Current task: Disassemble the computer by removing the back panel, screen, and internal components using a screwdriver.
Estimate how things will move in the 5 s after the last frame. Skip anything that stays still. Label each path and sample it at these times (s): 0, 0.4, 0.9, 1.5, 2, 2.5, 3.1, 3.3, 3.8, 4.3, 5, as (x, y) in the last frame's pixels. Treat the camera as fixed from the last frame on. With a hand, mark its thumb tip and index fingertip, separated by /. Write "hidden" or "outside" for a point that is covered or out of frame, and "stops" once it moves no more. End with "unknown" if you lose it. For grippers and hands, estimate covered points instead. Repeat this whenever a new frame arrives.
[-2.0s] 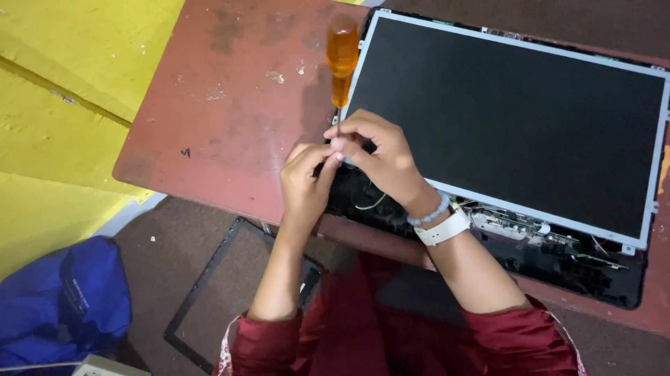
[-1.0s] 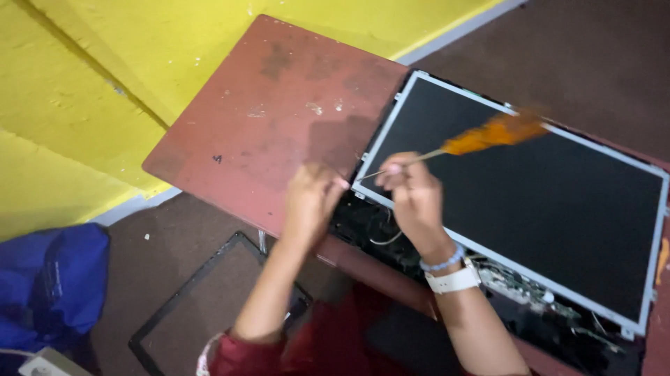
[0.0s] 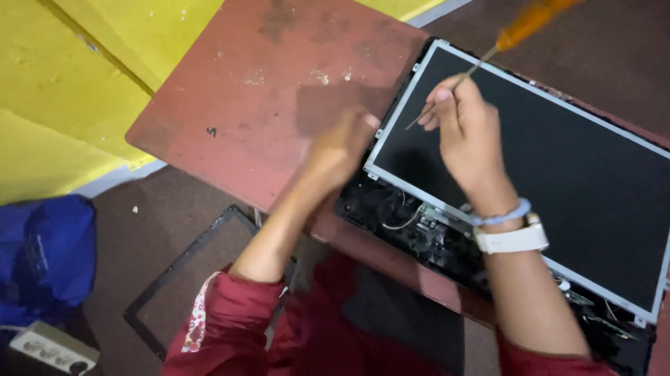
large screwdriver with translucent orange handle: (520, 29) (500, 101) (424, 83) (415, 94) (403, 100) (389, 106) (386, 108) (386, 102) (397, 110) (391, 113) (429, 99)
left hand: (374, 122)/(367, 114) (370, 191)/(363, 187) (348, 177)/(357, 186) (354, 154)/(339, 107) (515, 150)/(421, 112) (398, 156)/(391, 149) (389, 158)/(376, 151) (397, 154)/(375, 151) (399, 159)/(382, 151) (396, 156)/(377, 155) (369, 188)/(366, 176)
right hand: (444, 87)/(432, 103) (419, 149)/(405, 163) (380, 147)/(375, 163) (372, 157)/(372, 168) (378, 164)/(379, 172) (375, 167)/(374, 169) (368, 173)/(367, 164) (377, 166)/(373, 165) (372, 171)/(369, 169) (376, 171)/(375, 177) (380, 162)/(365, 162)

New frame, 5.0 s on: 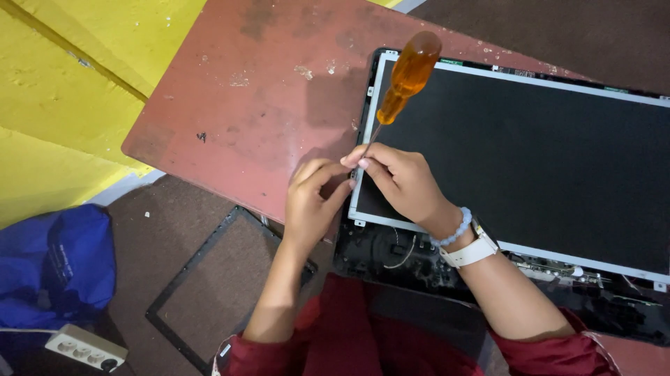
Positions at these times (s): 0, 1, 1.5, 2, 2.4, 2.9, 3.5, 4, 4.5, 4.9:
large screwdriver with translucent orange handle: (402, 89) (487, 53) (505, 50) outside outside outside (561, 202) (566, 211) (554, 224) (556, 224)
opened all-in-one computer with screen: (509, 183) (509, 183) (509, 183) (498, 207) (436, 226) (506, 181) (526, 158) stops
left hand: (355, 182)/(350, 170) (262, 119)/(262, 112) (298, 154)/(302, 144) (386, 189)/(342, 168) (337, 282)/(308, 272) (482, 310)/(498, 334) (373, 243)/(380, 240) (373, 240)/(376, 229) (375, 242)/(377, 235) (423, 211)/(435, 187)
right hand: (359, 157)/(344, 157) (392, 129)/(376, 132) (401, 129)/(387, 133) (607, 306)/(579, 297) outside outside/(657, 228) (448, 247)/(443, 247) (450, 247)/(443, 249) (448, 248)/(439, 249) (447, 248)/(438, 250)

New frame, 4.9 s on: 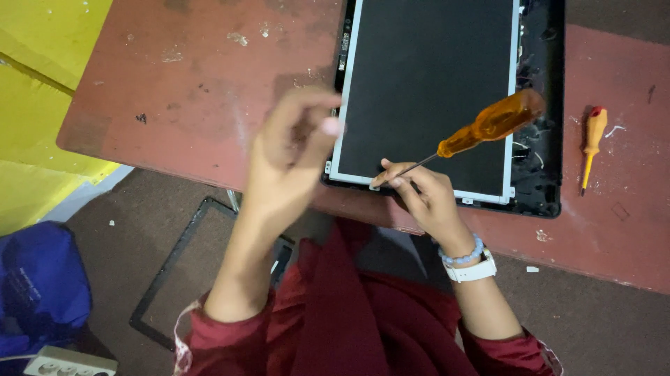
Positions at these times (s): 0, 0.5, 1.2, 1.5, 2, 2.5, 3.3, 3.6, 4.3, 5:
large screwdriver with translucent orange handle: (475, 132) (453, 137) (423, 143) (434, 138) (431, 148) (432, 133) (496, 102) (540, 88) (523, 98) (523, 103)
left hand: (336, 122)/(343, 97) (521, 147)/(501, 90) (414, 166)/(397, 163) (405, 167)/(405, 157) (404, 170)/(403, 159) (406, 165)/(393, 163) (386, 187)/(376, 176) (284, 123)/(264, 120) (188, 95)/(188, 84) (193, 91)/(186, 87)
right hand: (387, 176)/(379, 180) (395, 184)/(397, 186) (378, 183)/(390, 185) (386, 173)/(390, 175) (381, 182)/(395, 184) (374, 180)/(380, 188) (382, 172)/(380, 169) (412, 161)/(407, 160) (399, 165)/(396, 162) (400, 167)/(397, 163)

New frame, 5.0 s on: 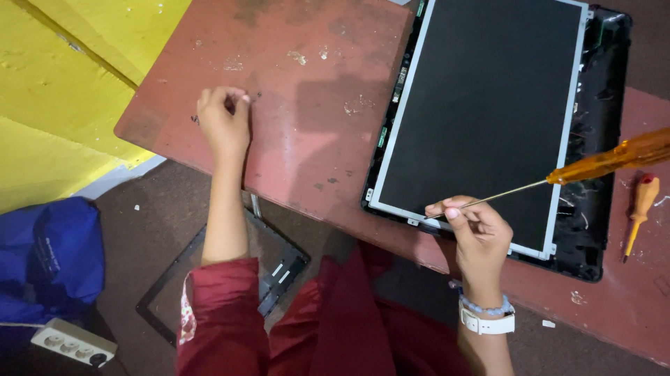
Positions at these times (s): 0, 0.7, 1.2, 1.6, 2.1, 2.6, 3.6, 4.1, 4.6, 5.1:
large screwdriver with translucent orange handle: (588, 167) (546, 127) (463, 123) (443, 120) (434, 124) (414, 134) (390, 129) (390, 118) (428, 115) (445, 111)
left hand: (246, 101)/(241, 97) (240, 91)/(231, 91) (242, 89)/(237, 89) (228, 80)/(224, 85) (266, 86)/(271, 77) (445, 143)/(399, 131) (401, 166)/(375, 171) (390, 170)/(399, 157) (393, 167)/(396, 162) (369, 167)/(372, 159)
right hand: (445, 208)/(443, 203) (420, 184)/(411, 186) (382, 179)/(377, 189) (381, 180)/(374, 186) (377, 181)/(370, 187) (384, 188)/(380, 178) (375, 185)/(375, 178) (379, 182)/(369, 179) (382, 183)/(370, 177) (383, 178)/(374, 182)

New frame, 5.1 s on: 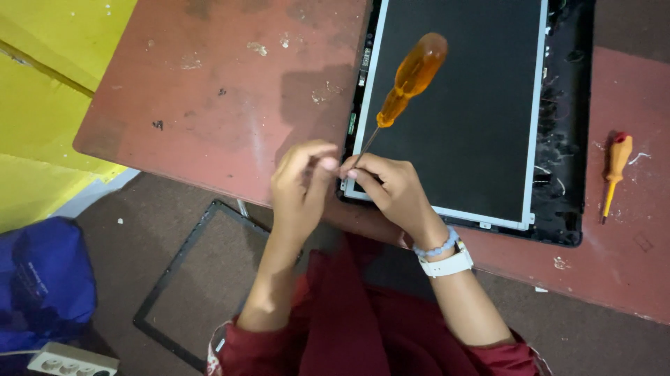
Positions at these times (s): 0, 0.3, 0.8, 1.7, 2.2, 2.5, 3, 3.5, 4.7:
large screwdriver with translucent orange handle: (403, 92) (432, 89) (503, 72) (502, 72) (558, 154) (570, 140) outside (468, 13) (332, 59)
opened all-in-one computer with screen: (467, 96) (467, 96) (467, 96) (467, 96) (475, 129) (470, 133) (481, 141) (480, 162) (456, 164)
left hand: (332, 157)/(334, 149) (344, 181)/(339, 165) (267, 121)/(262, 127) (188, 90)/(185, 77) (217, 98)/(209, 96) (213, 94)/(208, 96) (209, 88)/(208, 94) (206, 89)/(206, 96) (216, 92)/(211, 98)
right hand: (348, 167)/(340, 172) (352, 164)/(341, 167) (379, 151)/(370, 152) (385, 150)/(377, 151) (432, 234)/(427, 238) (417, 212)/(409, 215) outside (357, 64)/(351, 61) (285, 138)/(279, 141)

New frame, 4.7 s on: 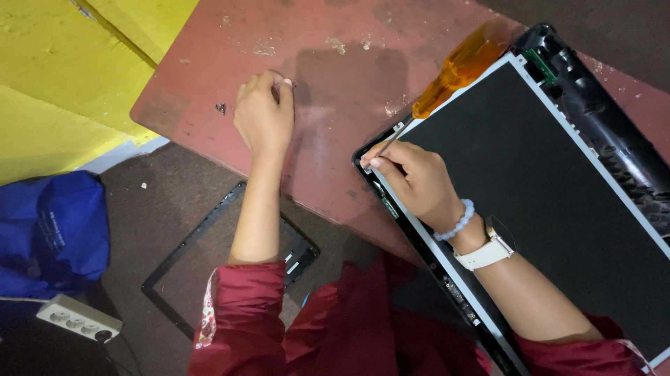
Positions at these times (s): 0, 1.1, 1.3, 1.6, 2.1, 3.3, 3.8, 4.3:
large screwdriver with translucent orange handle: (445, 84) (444, 86) (441, 88) (384, 130) (385, 91) (391, 103) (403, 103) (432, 86)
left hand: (287, 85)/(281, 91) (288, 85)/(283, 93) (287, 86)/(283, 93) (298, 103)/(323, 39) (405, 157)/(409, 93) (394, 148)/(395, 146) (371, 151)/(367, 132) (367, 175)/(355, 156)
right hand: (369, 156)/(361, 158) (371, 158)/(364, 158) (371, 158)/(363, 158) (374, 167)/(364, 172) (380, 160)/(364, 159) (380, 158)/(370, 151) (379, 158)/(371, 161) (383, 153)/(369, 154)

